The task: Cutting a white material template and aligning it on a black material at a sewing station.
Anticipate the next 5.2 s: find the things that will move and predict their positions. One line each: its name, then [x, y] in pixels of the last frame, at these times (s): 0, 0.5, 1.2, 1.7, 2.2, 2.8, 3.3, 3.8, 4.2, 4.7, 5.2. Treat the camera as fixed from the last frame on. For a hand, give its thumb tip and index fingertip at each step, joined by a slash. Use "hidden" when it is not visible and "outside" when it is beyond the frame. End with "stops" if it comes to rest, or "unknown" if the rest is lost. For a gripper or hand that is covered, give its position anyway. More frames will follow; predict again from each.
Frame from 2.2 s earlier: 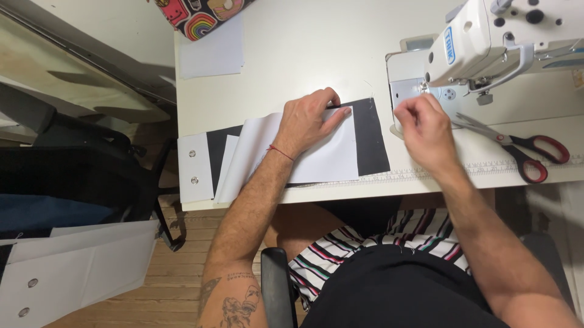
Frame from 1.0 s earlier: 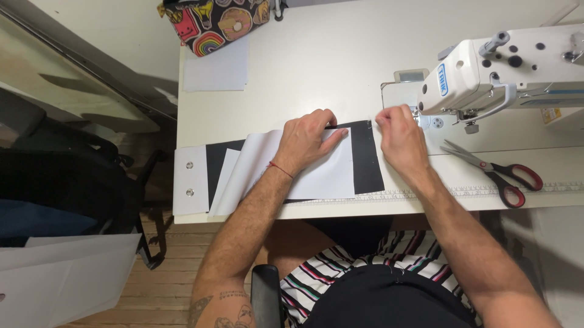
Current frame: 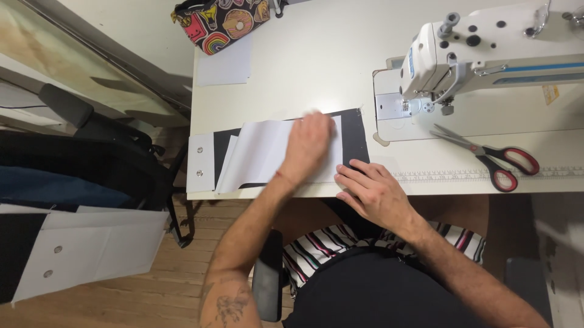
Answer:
black material panel with white eyelet end: [353, 141] [353, 141] [353, 141] [353, 141] [359, 146] [355, 150] [365, 150] [365, 145] [361, 143] stops
left hand: [327, 126]/[327, 126] [359, 114]/[358, 103] [347, 106]/[359, 95] [353, 102]/[353, 100] [352, 102]/[355, 100] [351, 104]/[351, 101] [358, 105]/[361, 98] [358, 100]/[359, 96] [354, 97]/[356, 95] [353, 115]/[346, 101] [356, 114]/[343, 100]
right hand: [338, 192]/[335, 177] [341, 200]/[337, 179] [343, 202]/[337, 180] [342, 201]/[337, 179] [401, 205]/[390, 192] outside outside [567, 160]/[551, 159] [381, 124]/[379, 116] [380, 119]/[379, 109] [379, 117]/[376, 111]

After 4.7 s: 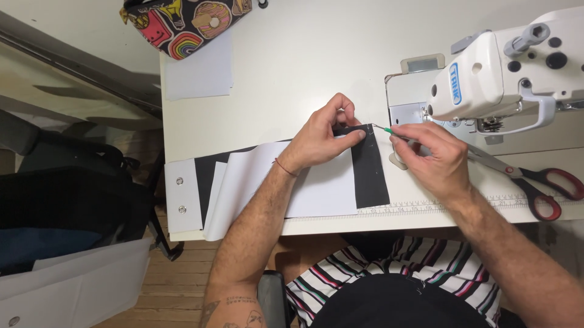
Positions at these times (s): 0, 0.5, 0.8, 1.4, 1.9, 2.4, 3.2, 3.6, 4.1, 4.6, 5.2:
green-handled seam ripper: [390, 131] [388, 132] [388, 130] [388, 129] [387, 128] [386, 129] [394, 131] [394, 149] [397, 148] stops
left hand: [362, 136]/[352, 119] [365, 135]/[349, 119] [366, 134]/[349, 121] [365, 133]/[348, 120] [365, 130]/[350, 122] [367, 132]/[352, 121] [371, 134]/[352, 121] [358, 113]/[341, 109] [370, 129]/[369, 128] [358, 110]/[352, 75] [371, 121]/[369, 124]
right hand: [396, 140]/[394, 128] [394, 138]/[391, 131] [394, 137]/[391, 129] [395, 137]/[391, 128] [396, 136]/[390, 128] [393, 135]/[387, 128] [376, 147]/[385, 123] [377, 147]/[376, 144] [380, 142]/[377, 142] stops

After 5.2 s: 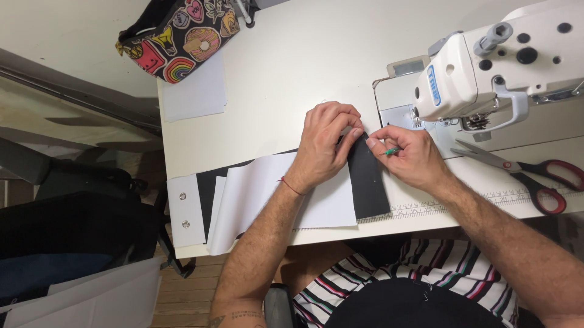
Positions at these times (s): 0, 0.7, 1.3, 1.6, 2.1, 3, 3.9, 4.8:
left hand: [360, 128]/[359, 131] [356, 134]/[352, 141] [363, 142]/[360, 142] [335, 119]/[338, 116] [362, 143]/[357, 139] [354, 141]/[349, 135] [314, 105]/[292, 84] [340, 238]/[330, 213]
right hand: [373, 143]/[372, 145] [373, 148]/[372, 148] [371, 146]/[370, 147] [373, 145]/[373, 145] [369, 147]/[367, 145] [372, 147]/[372, 145] [392, 156]/[384, 140] outside

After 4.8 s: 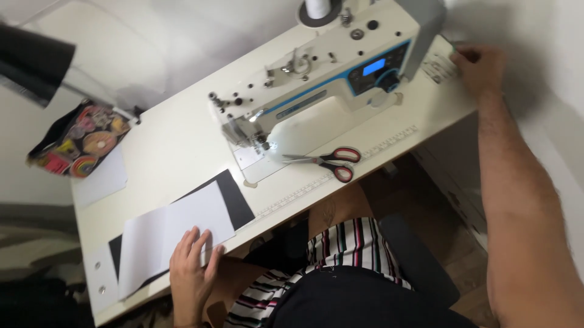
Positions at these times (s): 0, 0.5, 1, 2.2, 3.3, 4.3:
white material sheet: [173, 235] [173, 226] [173, 230] [182, 225] [180, 226] [198, 220]
left hand: [222, 250]/[209, 233] [234, 229]/[207, 218] [235, 226]/[219, 221] [222, 227]/[200, 215] [224, 229]/[201, 216] [133, 270]/[123, 285]

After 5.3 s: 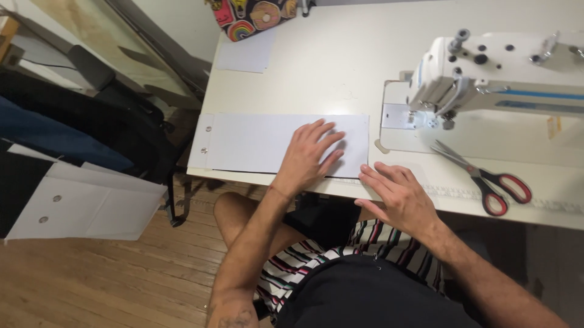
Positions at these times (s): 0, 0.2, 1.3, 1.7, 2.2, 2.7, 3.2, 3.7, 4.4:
left hand: [342, 153]/[344, 137] [360, 157]/[369, 143] [335, 130]/[332, 120] [337, 135]/[333, 122] [331, 122]/[310, 118] [334, 123]/[311, 119] [335, 123]/[314, 120] [352, 125]/[332, 122] [351, 127]/[342, 124]

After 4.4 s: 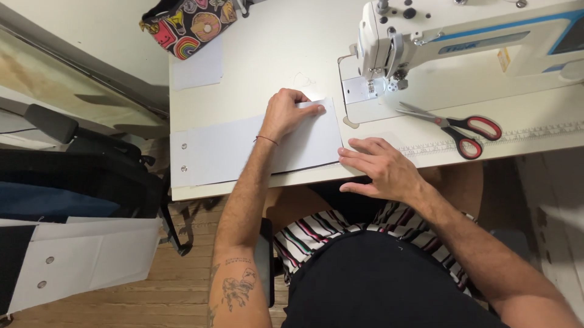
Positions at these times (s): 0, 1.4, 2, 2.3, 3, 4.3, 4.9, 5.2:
white material sheet: [266, 143] [268, 151] [271, 149] [296, 135] [302, 131] stops
black material panel with white eyelet end: [184, 158] [184, 158] [185, 157] [212, 146] [218, 142] stops
left hand: [322, 110]/[312, 109] [323, 120]/[315, 118] [324, 119]/[316, 119] [358, 102]/[348, 100] [361, 94]/[351, 91] stops
right hand: [340, 187]/[340, 160] [339, 158]/[351, 116] [324, 120]/[324, 100] [356, 172]/[363, 146] [362, 169]/[368, 142] stops

